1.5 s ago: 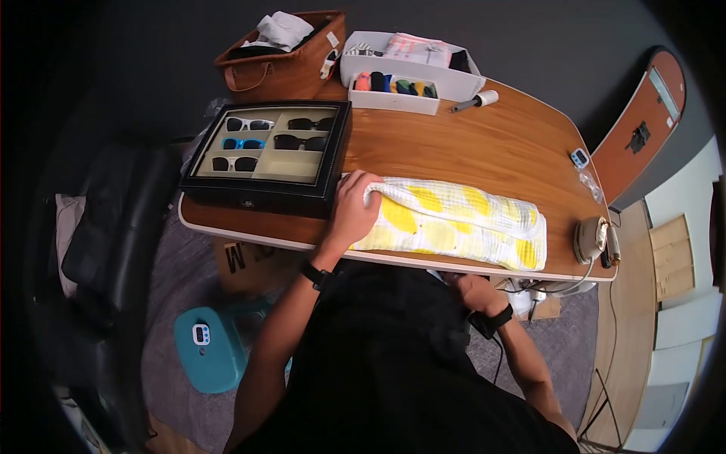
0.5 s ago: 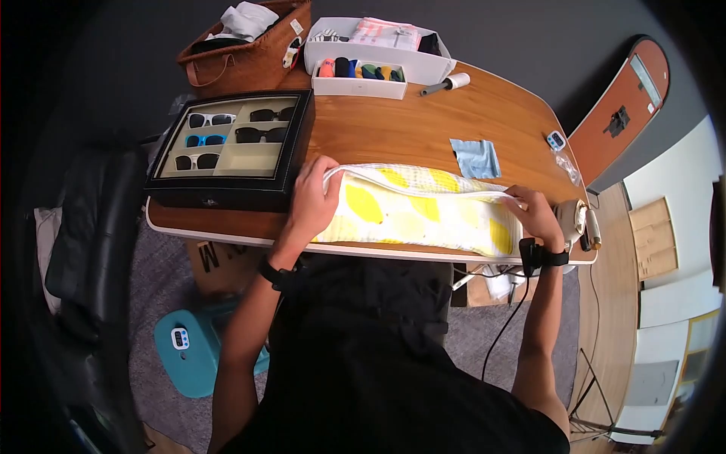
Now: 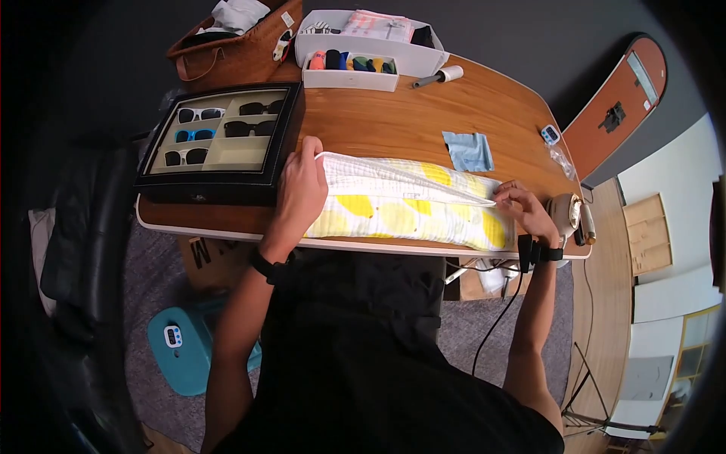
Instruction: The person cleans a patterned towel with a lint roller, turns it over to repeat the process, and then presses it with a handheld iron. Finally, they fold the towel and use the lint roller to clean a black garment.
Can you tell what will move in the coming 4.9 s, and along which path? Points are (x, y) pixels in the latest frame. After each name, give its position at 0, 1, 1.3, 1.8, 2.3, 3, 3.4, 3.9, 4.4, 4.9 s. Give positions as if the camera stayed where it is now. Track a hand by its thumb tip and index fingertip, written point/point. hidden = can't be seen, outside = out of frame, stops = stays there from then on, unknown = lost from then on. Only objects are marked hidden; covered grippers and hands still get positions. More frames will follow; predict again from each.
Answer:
white towel with yellow lemon print: (406, 204) (401, 194) (402, 190) (408, 203) (401, 170) (402, 189) (409, 189) (405, 191) (377, 183) (398, 187)
beige handheld iron: (568, 216) (568, 216) (568, 216) (568, 216) (568, 216) (568, 216) (565, 216) (562, 188) (404, 189) (443, 211)
left hand: (322, 159)/(320, 160) (363, 183)/(357, 157) (362, 180)/(348, 153) (352, 202)/(354, 170) (347, 174)/(365, 158) (367, 207)/(355, 178) (371, 193)/(364, 152) (374, 199)/(370, 153) (369, 181)/(370, 157) (387, 191)/(372, 170)
right hand: (498, 206)/(496, 203) (441, 170)/(445, 166) (447, 172)/(460, 160) (482, 220)/(482, 196) (490, 192)/(498, 173) (485, 239)/(500, 236) (576, 208)/(584, 212) (583, 202)/(589, 185) (434, 196)/(421, 163) (473, 220)/(468, 183)

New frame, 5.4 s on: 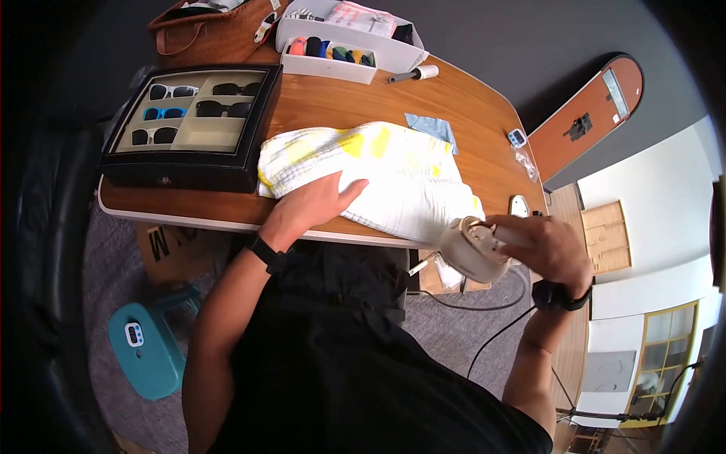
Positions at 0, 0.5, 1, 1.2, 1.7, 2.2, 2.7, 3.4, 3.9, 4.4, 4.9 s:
white towel with yellow lemon print: (377, 178) (375, 177) (375, 180) (376, 178) (375, 181) (381, 179) (390, 183) (391, 181) (382, 181) (369, 177) (370, 177)
beige handheld iron: (478, 249) (438, 171) (459, 210) (484, 235) (453, 190) (458, 182) (540, 236) (529, 213) (528, 213) (534, 214) (534, 214)
right hand: (507, 247)/(495, 216) (456, 182)/(455, 150) (488, 221)/(479, 187) (512, 245)/(502, 211) (477, 200)/(473, 170) (479, 192)/(477, 160) (558, 238)/(558, 216) (547, 207)/(548, 198) (537, 207)/(545, 199) (379, 173)/(378, 143) (396, 161)/(394, 153)

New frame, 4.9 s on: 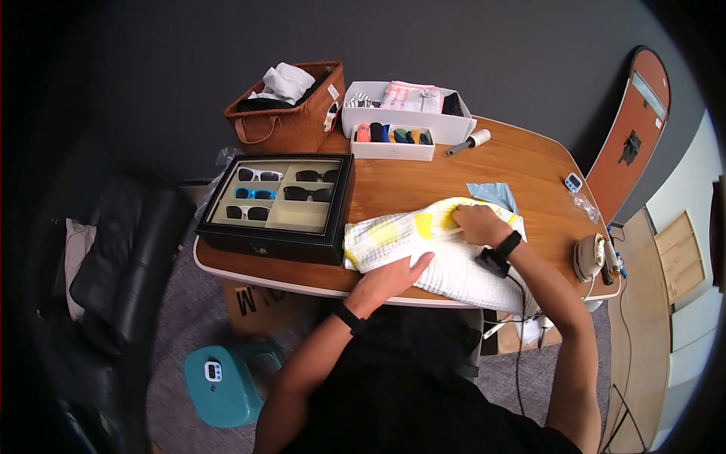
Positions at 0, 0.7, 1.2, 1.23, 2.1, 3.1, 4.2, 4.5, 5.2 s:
white towel with yellow lemon print: (439, 247) (452, 263) (455, 264) (454, 263) (461, 244) (448, 230) (465, 251) (533, 184) (471, 234)
left hand: (432, 257)/(421, 233) (424, 267)/(429, 247) (379, 285)/(406, 258) (376, 280)/(403, 253) (366, 222)/(376, 192) (393, 249)/(406, 227) (379, 258)/(396, 228) (397, 74)/(415, 43) (385, 136)/(385, 129)
right hand: (461, 230)/(459, 223) (511, 305)/(515, 289) (508, 310)/(515, 280) (509, 308)/(516, 279) (555, 259)/(556, 248) (473, 266)/(481, 233) (551, 267)/(540, 236) (644, 203)/(637, 148) (586, 190)/(568, 157)

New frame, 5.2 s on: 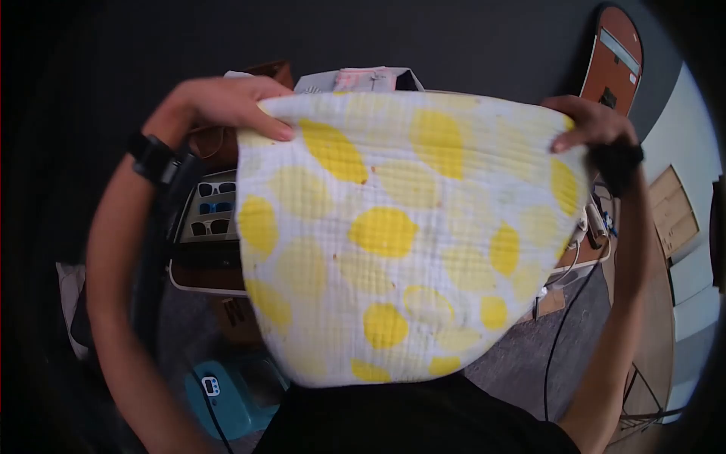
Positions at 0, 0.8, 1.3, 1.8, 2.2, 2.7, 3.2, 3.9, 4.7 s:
left hand: (293, 139)/(302, 128) (388, 206)/(387, 170) (384, 218)/(373, 182) (408, 270)/(401, 228) (370, 279)/(365, 233) (354, 283)/(348, 245) (365, 282)/(353, 246) (364, 281)/(350, 244) (364, 272)/(347, 237)
right hand: (555, 158)/(531, 121) (426, 203)/(429, 167) (445, 213)/(440, 178) (392, 229)/(399, 202) unknown

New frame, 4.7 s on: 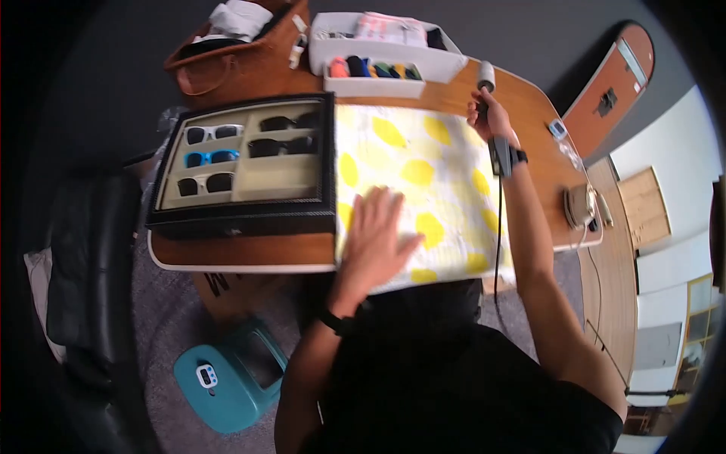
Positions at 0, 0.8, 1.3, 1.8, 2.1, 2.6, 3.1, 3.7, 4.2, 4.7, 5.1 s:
lint roller with grey handle: (485, 89) (405, 118) (400, 140) (398, 145) (396, 141) (393, 154) (403, 128) (404, 129) (395, 147) (398, 127) (396, 157)
left hand: (419, 235)/(398, 195) (406, 223)/(382, 187) (406, 225)/(388, 192) unknown
right hand: (482, 88)/(473, 95) (416, 136)/(421, 131) (427, 148)/(417, 136) (425, 150)/(412, 141) (423, 150)/(409, 140) (420, 142)/(409, 143) (429, 142)/(418, 136) (428, 144)/(415, 143) (428, 146)/(414, 143) (428, 137)/(414, 133) (426, 158)/(413, 154)

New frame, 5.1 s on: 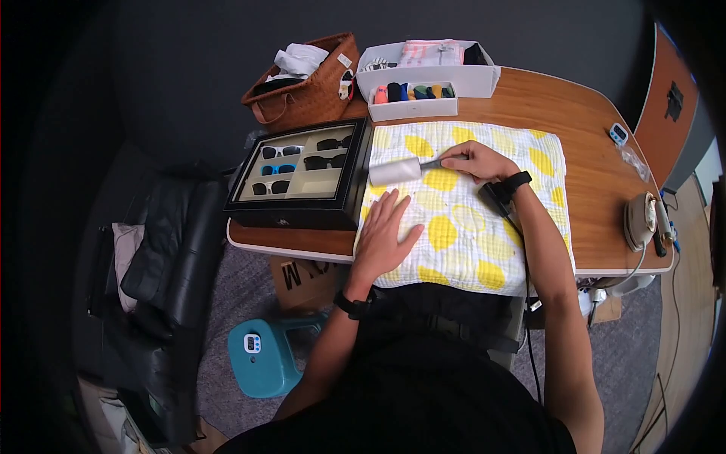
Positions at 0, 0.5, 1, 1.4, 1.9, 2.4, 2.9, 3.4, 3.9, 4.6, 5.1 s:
lint roller with grey handle: (420, 168) (421, 144) (419, 152) (419, 146) (417, 186) (418, 188) (419, 207) (415, 193) (414, 195) (421, 185) (423, 199)
right hand: (443, 167)/(438, 165) (443, 159)/(438, 151) (444, 160)/(437, 151) (442, 154)/(439, 144) (446, 192)/(435, 179) (448, 204)/(440, 189) (447, 204)/(439, 192) (445, 197)/(434, 183) (448, 199)/(434, 187) (456, 196)/(448, 185) (456, 195)/(448, 186)

